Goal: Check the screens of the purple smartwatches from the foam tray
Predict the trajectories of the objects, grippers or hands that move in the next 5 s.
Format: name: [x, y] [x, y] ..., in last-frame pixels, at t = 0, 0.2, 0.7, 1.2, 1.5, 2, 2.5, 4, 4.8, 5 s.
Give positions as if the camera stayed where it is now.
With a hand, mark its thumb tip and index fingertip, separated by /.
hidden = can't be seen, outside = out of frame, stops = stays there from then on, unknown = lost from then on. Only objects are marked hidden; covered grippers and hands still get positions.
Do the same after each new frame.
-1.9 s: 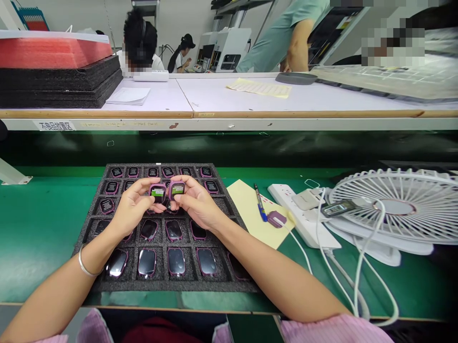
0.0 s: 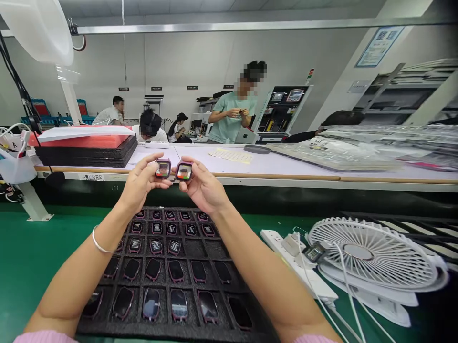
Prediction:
purple smartwatch: [163, 169] [164, 151] [164, 127] [142, 124] [149, 120] [155, 153] [161, 181] hidden [186, 238] [195, 241]
purple smartwatch: [185, 171] [188, 153] [194, 129] [178, 123] [178, 120] [177, 155] [181, 184] hidden [201, 242] [211, 239]
left hand: [161, 164]/[164, 155] [156, 138]/[164, 135] [143, 97]/[165, 106] [155, 144]/[149, 104] [160, 136]/[151, 109] [162, 168]/[156, 143] [168, 193]/[163, 175] unknown
right hand: [189, 163]/[182, 159] [194, 140]/[185, 138] [200, 115]/[190, 111] [178, 139]/[174, 106] [176, 135]/[172, 109] [180, 170]/[173, 145] [180, 187]/[176, 174] unknown

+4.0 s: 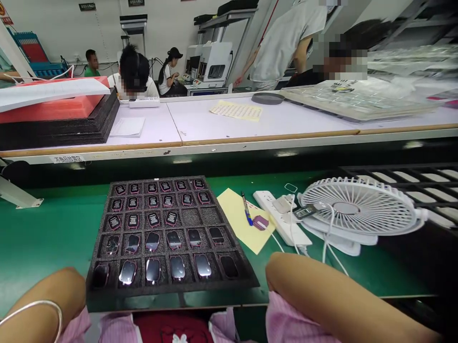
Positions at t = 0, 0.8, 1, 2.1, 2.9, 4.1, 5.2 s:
purple smartwatch: hidden [182, 214] [191, 214] stops
purple smartwatch: hidden [197, 215] [208, 210] [209, 216] hidden hidden hidden
purple smartwatch: [111, 246] [111, 246] [111, 246] [114, 244] [140, 171] [144, 175] [145, 176]
purple smartwatch: [132, 244] [132, 244] [132, 244] [131, 244] [162, 171] [170, 176] [172, 177]

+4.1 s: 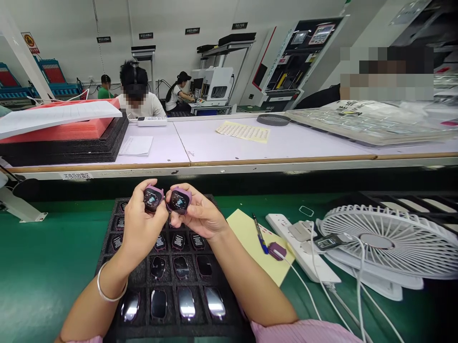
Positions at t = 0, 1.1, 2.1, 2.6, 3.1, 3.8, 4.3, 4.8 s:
purple smartwatch: [152, 198] [154, 200] [153, 200] [154, 201] [159, 185] [166, 191] [167, 194] [167, 195]
purple smartwatch: [180, 201] [182, 202] [184, 205] [185, 207] [185, 187] [188, 189] [190, 192] [190, 193]
left hand: [162, 201]/[156, 182] [165, 202]/[158, 184] [165, 203]/[158, 185] [167, 205]/[160, 185] [159, 174]/[160, 173] [170, 192]/[164, 179] [171, 195]/[166, 183] [170, 195]/[165, 184]
right hand: [189, 209]/[172, 190] [192, 209]/[175, 191] [193, 212]/[175, 194] [195, 215]/[176, 197] [194, 176]/[180, 176] [187, 191]/[182, 178] [186, 191]/[182, 180] [186, 197]/[182, 181]

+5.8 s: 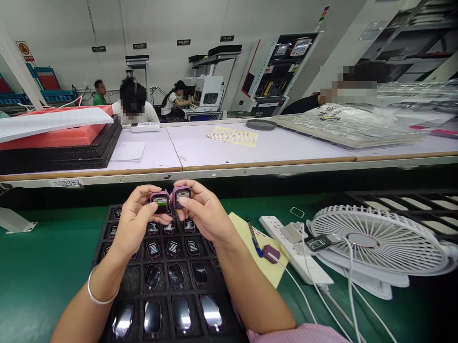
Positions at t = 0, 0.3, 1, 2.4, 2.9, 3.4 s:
purple smartwatch: [160, 201] [160, 202] [159, 201] [154, 199] [172, 257] [164, 279]
purple smartwatch: [182, 198] [183, 198] [180, 197] hidden [242, 247] [204, 218]
left hand: [159, 201]/[160, 192] [159, 203]/[160, 192] [160, 203]/[158, 191] [158, 197]/[153, 187] [184, 285]/[177, 225] [168, 330]/[169, 247]

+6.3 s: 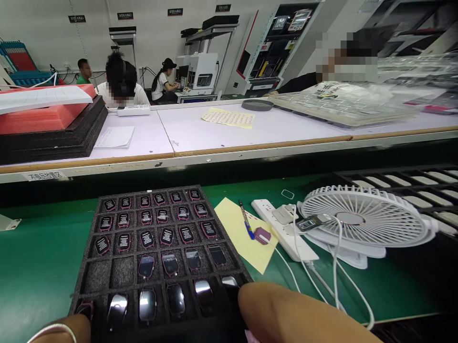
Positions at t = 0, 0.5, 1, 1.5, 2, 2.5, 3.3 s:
purple smartwatch: hidden hidden [120, 234] [136, 184] [143, 187] [146, 190] [141, 183]
purple smartwatch: hidden [174, 188] [159, 187] [161, 184] [166, 186] [167, 187] [163, 180]

